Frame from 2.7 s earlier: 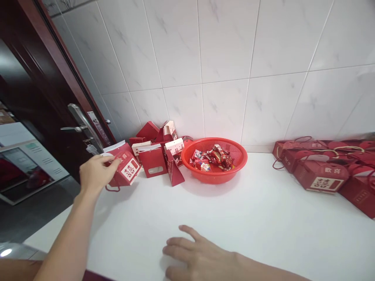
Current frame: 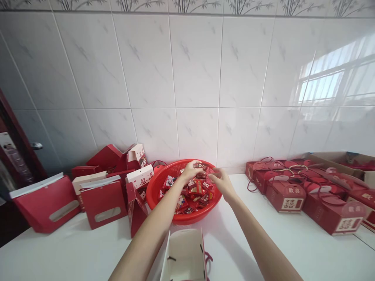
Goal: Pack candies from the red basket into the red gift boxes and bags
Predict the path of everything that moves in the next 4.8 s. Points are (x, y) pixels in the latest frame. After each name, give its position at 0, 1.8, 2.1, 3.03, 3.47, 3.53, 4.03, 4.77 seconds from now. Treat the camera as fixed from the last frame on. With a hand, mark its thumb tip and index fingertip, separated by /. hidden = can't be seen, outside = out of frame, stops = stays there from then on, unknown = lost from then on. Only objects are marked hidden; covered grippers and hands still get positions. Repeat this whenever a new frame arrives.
left hand: (204, 171)/(203, 166) (200, 177)/(198, 174) unknown
right hand: (209, 174)/(211, 169) (211, 165)/(214, 168) stops

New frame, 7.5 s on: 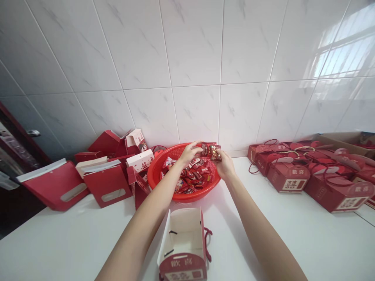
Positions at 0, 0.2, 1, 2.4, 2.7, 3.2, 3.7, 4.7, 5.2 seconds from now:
bunch of red candy packets: (211, 151) (211, 152) (209, 152) (211, 154) (211, 153) (210, 153) (211, 152) (189, 171) (183, 206)
small red and yellow candy packet: hidden hidden hidden hidden hidden hidden (198, 178) (184, 235) (184, 246)
left hand: (205, 150)/(206, 143) (207, 149)/(208, 147) (207, 148)/(205, 147) (212, 160)/(212, 159) (210, 158)/(212, 157) (210, 159)/(211, 159) (210, 156)/(211, 155) (184, 215)/(188, 208) (173, 233)/(186, 219)

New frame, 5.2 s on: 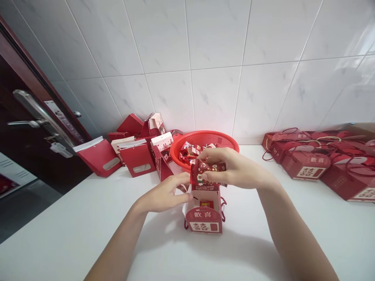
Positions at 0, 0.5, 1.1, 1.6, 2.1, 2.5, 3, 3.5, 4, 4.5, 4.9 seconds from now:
small red gift box with cord handles: (204, 212) (204, 212) (205, 213) (205, 211) (205, 210) (208, 210) (211, 208) stops
bunch of red candy packets: (207, 173) (204, 180) (204, 195) (207, 207) (207, 207) (207, 207) hidden hidden hidden hidden hidden
left hand: (195, 196)/(205, 188) (194, 198)/(206, 184) (195, 197)/(204, 186) (199, 193)/(204, 179) (203, 191)/(206, 186) (210, 209)/(212, 179) (214, 207)/(212, 175) (209, 194)/(212, 174) (206, 192)/(211, 174) (211, 196)/(213, 176) (211, 196)/(212, 176)
right hand: (204, 176)/(201, 173) (203, 181)/(210, 180) (198, 180)/(200, 185) (202, 174)/(202, 177) (211, 191)/(213, 194) (212, 191)/(213, 186) (206, 193)/(207, 184) (209, 191)/(205, 185) (209, 191)/(204, 181) (214, 191)/(214, 187) (212, 193)/(208, 184)

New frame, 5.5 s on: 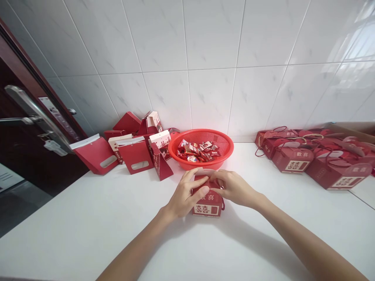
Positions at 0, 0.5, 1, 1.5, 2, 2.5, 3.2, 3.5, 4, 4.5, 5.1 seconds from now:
small red gift box with cord handles: (207, 198) (207, 198) (206, 198) (205, 197) (206, 197) (207, 196) (211, 197) (212, 199) (219, 191) (219, 194) (254, 173)
left hand: (208, 187)/(212, 178) (207, 185)/(209, 172) (205, 184)/(208, 182) (204, 184)/(207, 180) (202, 180)/(205, 177) (187, 176)/(192, 171) (206, 190)/(208, 172) (209, 191)/(212, 176) (213, 193)/(209, 176) (215, 190)/(211, 183) (214, 195)/(214, 179)
right hand: (210, 188)/(209, 186) (218, 183)/(221, 181) (222, 193)/(218, 193) (217, 180)/(223, 187) (210, 191)/(215, 187) (211, 190)/(217, 186) (209, 184)/(213, 192) (205, 188)/(208, 195) (212, 169)/(217, 176) (207, 181)/(216, 180) (264, 151)/(266, 154)

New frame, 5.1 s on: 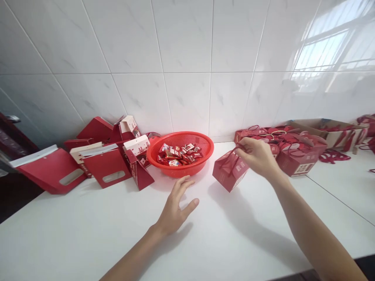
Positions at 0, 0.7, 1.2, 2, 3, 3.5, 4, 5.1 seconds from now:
small red gift box with cord handles: (230, 171) (260, 166) (274, 164) (273, 168) stops
red gift bag with window and floral print: (108, 166) (108, 166) (108, 166) (108, 166) (108, 166) (107, 168) (131, 188) (178, 197)
left hand: (196, 198)/(196, 182) (193, 194)/(196, 191) (193, 194)/(195, 191) (187, 190)/(191, 188) (71, 153)/(74, 150) (105, 159)/(112, 155) (134, 158)/(130, 168) (178, 158)/(183, 163)

